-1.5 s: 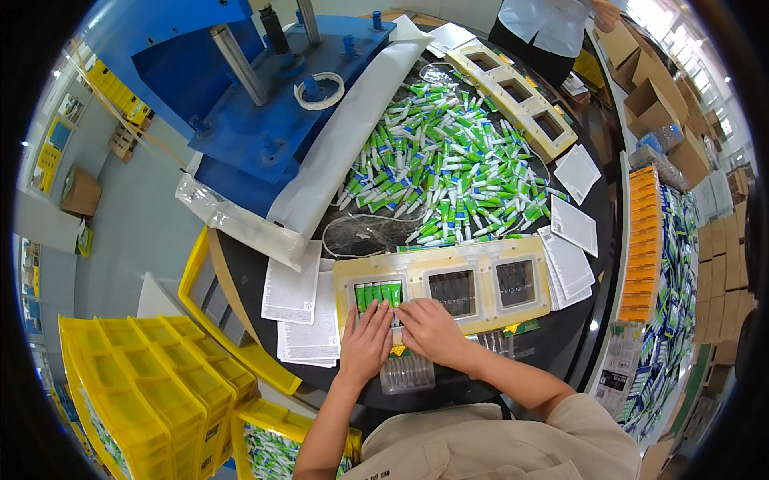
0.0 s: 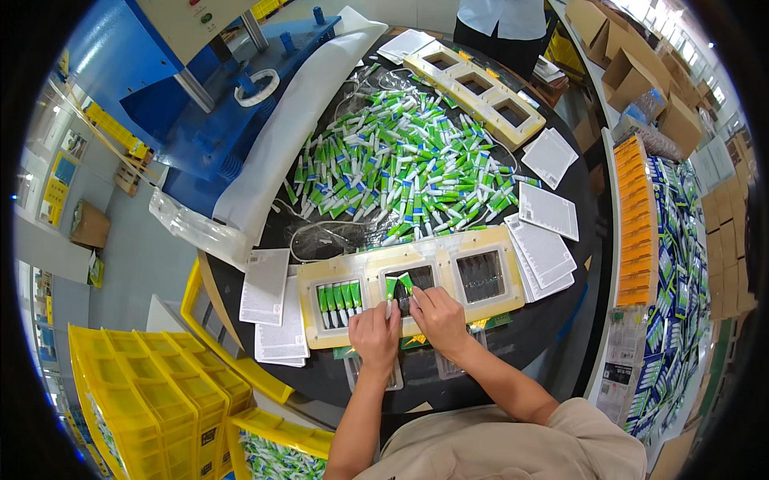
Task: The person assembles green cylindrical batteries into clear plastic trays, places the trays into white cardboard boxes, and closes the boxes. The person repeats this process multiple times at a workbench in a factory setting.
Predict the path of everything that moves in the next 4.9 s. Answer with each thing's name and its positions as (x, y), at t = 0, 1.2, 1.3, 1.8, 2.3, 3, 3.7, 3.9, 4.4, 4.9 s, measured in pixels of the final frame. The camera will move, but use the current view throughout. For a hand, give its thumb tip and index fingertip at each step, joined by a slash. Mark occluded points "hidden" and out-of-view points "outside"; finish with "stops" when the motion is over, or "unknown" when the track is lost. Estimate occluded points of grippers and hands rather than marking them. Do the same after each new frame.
green and white tube: hidden hidden hidden (418, 225) (412, 289) stops
green and white tube: hidden hidden hidden hidden (375, 258) (420, 283) stops
green and white tube: hidden hidden hidden hidden hidden (447, 252) (429, 287) stops
green and white tube: hidden hidden hidden hidden hidden hidden hidden hidden (485, 240) (467, 270)
left hand: (395, 304)/(387, 303) (375, 228)/(368, 222) (380, 226)/(372, 220) (395, 231)/(390, 225) (374, 267)/(372, 254) (423, 318)/(428, 298) (415, 319)/(421, 301) (409, 297)/(415, 280) (410, 229)/(413, 223) (411, 310)/(410, 296)
right hand: (412, 303)/(414, 291) (409, 233)/(407, 227) (403, 234)/(403, 228) (424, 243)/(422, 235) (425, 286)/(418, 274) (452, 261)/(450, 251) (451, 275)/(447, 262) (437, 216)/(444, 212) (478, 249)/(479, 236) (464, 282)/(465, 269)

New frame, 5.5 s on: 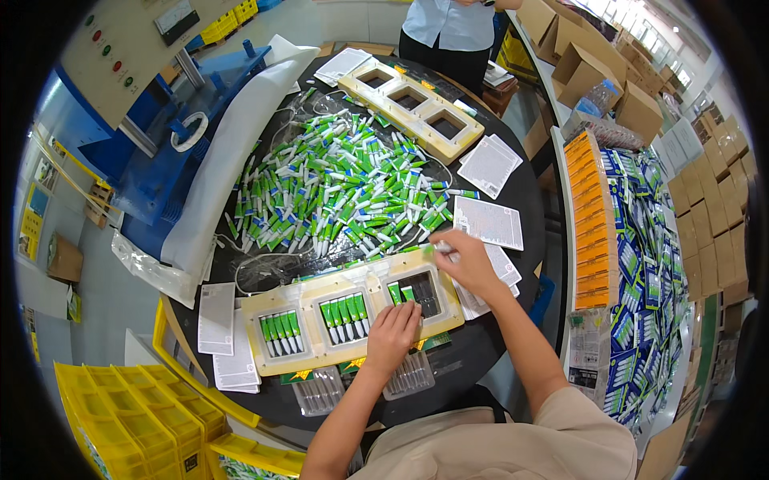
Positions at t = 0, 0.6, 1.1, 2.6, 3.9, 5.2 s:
green and white tube: (437, 248) (412, 287) (414, 295) stops
white printed backing card: (488, 223) (488, 223) (488, 223) (488, 223) (394, 302) (353, 318)
white printed backing card: (216, 318) (216, 318) (216, 318) (216, 318) (221, 316) (283, 340)
left hand: (416, 323)/(417, 306) (414, 326)/(406, 303) (387, 254)/(371, 254) (433, 325)/(421, 297) (217, 351)/(223, 326) (319, 382)/(303, 348)
right hand: (433, 256)/(430, 243) (415, 316)/(415, 297) (407, 226)/(405, 221) (439, 297)/(441, 287) (420, 335)/(401, 323) (333, 343)/(339, 307)

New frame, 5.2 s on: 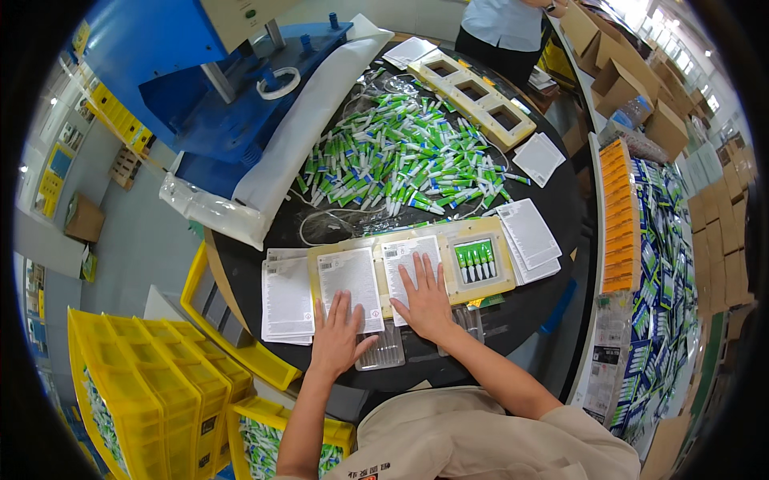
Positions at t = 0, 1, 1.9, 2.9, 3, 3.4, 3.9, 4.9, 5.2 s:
white printed backing card: (529, 233) (524, 242) (480, 267) (480, 265) (482, 265) (478, 273) stops
left hand: (373, 338)/(362, 303) (421, 323)/(414, 289) (422, 323)/(416, 288) (403, 319)/(394, 284) (387, 318)/(376, 284) (268, 333)/(249, 328) (286, 367)/(289, 365) (332, 375)/(346, 374) (322, 378)/(340, 373)
right hand: (392, 300)/(402, 265) (535, 265)/(524, 248) (483, 303)/(478, 279) (448, 265)/(452, 238) (451, 264)/(456, 235) (567, 202)/(574, 185) outside (575, 252)/(573, 254) (564, 254)/(554, 258)

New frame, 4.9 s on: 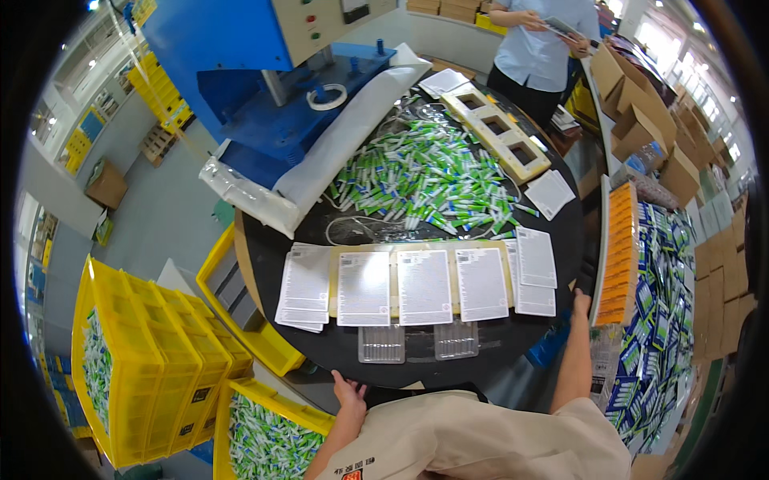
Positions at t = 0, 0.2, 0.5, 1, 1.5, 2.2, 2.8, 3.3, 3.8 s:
left hand: (331, 369)/(344, 371) (321, 370)/(338, 369) (319, 381)/(339, 376) (328, 377)/(348, 372) (288, 339)/(302, 329) (246, 279)/(259, 278) (247, 278)/(262, 277) (261, 311)/(271, 310) (249, 289)/(258, 289)
right hand: (576, 286)/(574, 289) (566, 288)/(556, 291) (552, 312)/(544, 311) (473, 369)/(465, 369) (492, 295)/(483, 294) outside outside (473, 211)/(467, 206) (553, 314)/(556, 294)

